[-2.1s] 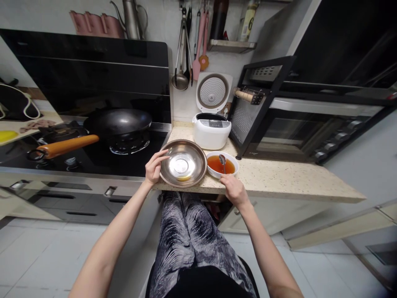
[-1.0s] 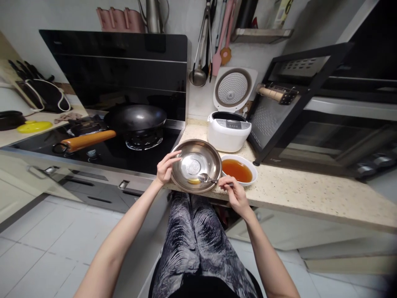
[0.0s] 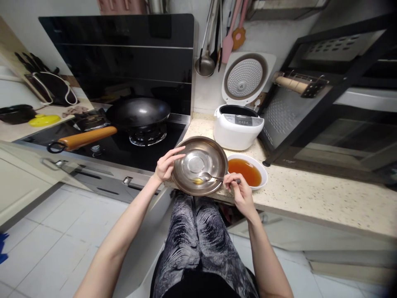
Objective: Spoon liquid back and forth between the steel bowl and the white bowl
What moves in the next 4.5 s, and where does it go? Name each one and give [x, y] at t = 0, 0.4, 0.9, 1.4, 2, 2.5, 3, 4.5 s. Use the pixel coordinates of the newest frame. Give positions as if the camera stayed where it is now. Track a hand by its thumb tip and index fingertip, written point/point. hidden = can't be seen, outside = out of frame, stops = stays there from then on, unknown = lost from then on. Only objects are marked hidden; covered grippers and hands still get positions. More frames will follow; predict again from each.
metal spoon: [214, 178] [206, 182] [202, 183] [216, 174] [256, 174] [248, 176] [251, 175] [213, 180]
right hand: [232, 180]/[228, 183] [227, 183]/[224, 186] [222, 189]/[218, 191] [239, 184]/[234, 186] [273, 191]/[268, 191] [246, 200]/[235, 197] [256, 201]/[248, 199] [229, 179]/[226, 182]

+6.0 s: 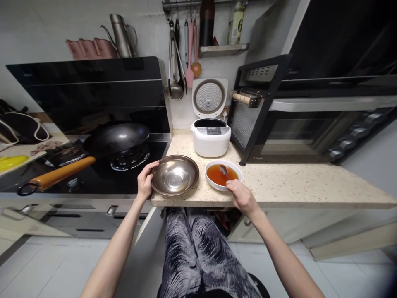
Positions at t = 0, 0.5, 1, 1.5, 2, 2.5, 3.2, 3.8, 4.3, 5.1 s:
steel bowl: [175, 175] [174, 175] [175, 174] [175, 174] [179, 167] [181, 166] [159, 159] [166, 149] [209, 155] [232, 185]
white bowl: [223, 175] [223, 175] [223, 175] [223, 175] [223, 175] [223, 175] [208, 173] [184, 174] [177, 179] [178, 175]
metal spoon: [226, 175] [235, 177] [239, 177] [237, 176] [189, 174] stops
left hand: [152, 175]/[159, 166] [153, 175]/[158, 166] [154, 174]/[158, 162] [154, 173]/[153, 162] [159, 170]/[157, 158] [162, 169]/[159, 163] [139, 166]/[135, 156] [143, 156]/[139, 144] [184, 156]/[182, 144] [209, 182]/[209, 173]
right hand: [234, 190]/[223, 189] [242, 179]/[238, 180] [243, 176]/[245, 177] [240, 175]/[243, 175] [234, 177]/[235, 178] [234, 179]/[231, 182] [219, 175]/[216, 176] [194, 174]/[193, 180] [200, 174]/[200, 180] [253, 189]/[248, 190]

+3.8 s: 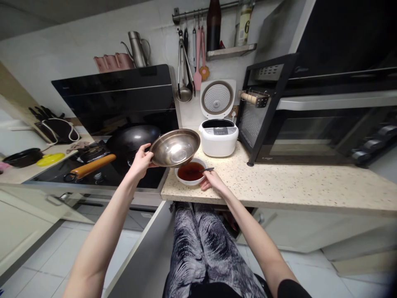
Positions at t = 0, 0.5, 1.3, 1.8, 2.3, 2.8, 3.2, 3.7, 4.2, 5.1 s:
steel bowl: [175, 148] [215, 155] [238, 184] [232, 180] [229, 179] [229, 174] stops
metal spoon: [202, 171] [202, 171] [202, 171] [202, 171] [202, 171] [202, 171] [202, 171] [202, 171] [195, 173] [189, 177]
left hand: [155, 154]/[152, 144] [190, 155]/[190, 144] [215, 180]/[215, 172] [211, 178]/[212, 173] [209, 187]/[208, 178] [169, 160]/[172, 158] [172, 164]/[177, 162] [171, 166]/[176, 163] [172, 167]/[176, 162] [174, 167]/[183, 169]
right hand: [201, 173]/[200, 178] [206, 172]/[206, 178] [259, 189]/[256, 190] [252, 181]/[249, 184] [251, 176]/[248, 175] [224, 175]/[221, 170] [220, 177]/[214, 180] [222, 171]/[217, 172] [205, 169]/[204, 167] [192, 176]/[187, 176]

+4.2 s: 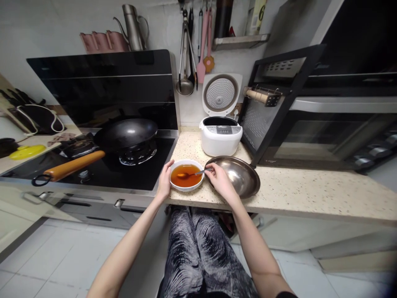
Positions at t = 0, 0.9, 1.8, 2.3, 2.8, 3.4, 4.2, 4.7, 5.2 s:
metal spoon: [195, 174] [185, 178] [190, 178] [195, 179] [194, 180] [195, 177] [217, 179] stops
left hand: [169, 167]/[174, 161] [172, 168]/[181, 170] [174, 168]/[182, 170] [174, 168]/[182, 170] [174, 168]/[182, 169] stops
right hand: [206, 171]/[205, 169] [193, 179]/[186, 179] [200, 186]/[194, 187] [208, 190]/[201, 193] [209, 192]/[205, 195] [214, 187]/[210, 191] [233, 187]/[229, 190] [222, 195]/[213, 196] [224, 195]/[216, 194]

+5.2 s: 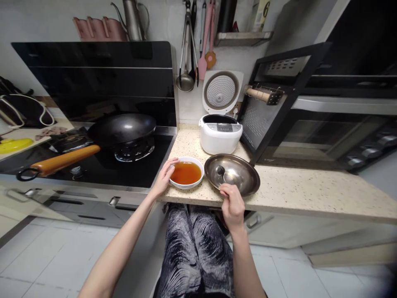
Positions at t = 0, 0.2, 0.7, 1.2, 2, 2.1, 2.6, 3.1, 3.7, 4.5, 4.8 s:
metal spoon: [223, 176] [218, 175] [196, 178] [193, 177] [198, 178] [198, 178] [199, 177] [206, 175] [226, 177] [224, 181] [227, 180]
right hand: [225, 192]/[218, 192] [227, 193]/[222, 192] [204, 187]/[198, 189] [199, 183]/[194, 185] [208, 185]/[203, 188] [210, 186]/[204, 188] [214, 186]/[209, 189] [222, 185]/[217, 189] [235, 187]/[231, 188] [227, 197]/[213, 190] [221, 192]/[214, 189]

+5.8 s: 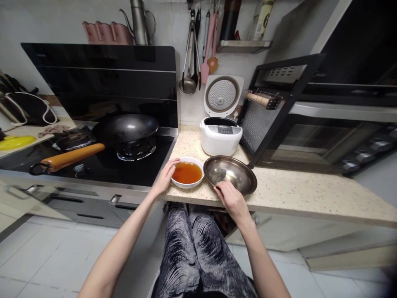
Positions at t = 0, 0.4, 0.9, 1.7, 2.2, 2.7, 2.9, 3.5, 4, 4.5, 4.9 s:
metal spoon: [226, 178] [226, 180] [224, 173] [197, 179] [196, 179] [200, 176] [202, 174] [217, 173] stops
right hand: [216, 189]/[212, 188] [216, 192]/[212, 190] [227, 190]/[216, 184] [203, 188]/[198, 187] [209, 186]/[203, 188] [214, 185]/[209, 186] [215, 182]/[210, 184] [230, 183]/[225, 183] [224, 191]/[219, 190] [222, 196]/[212, 193] [224, 192]/[218, 190]

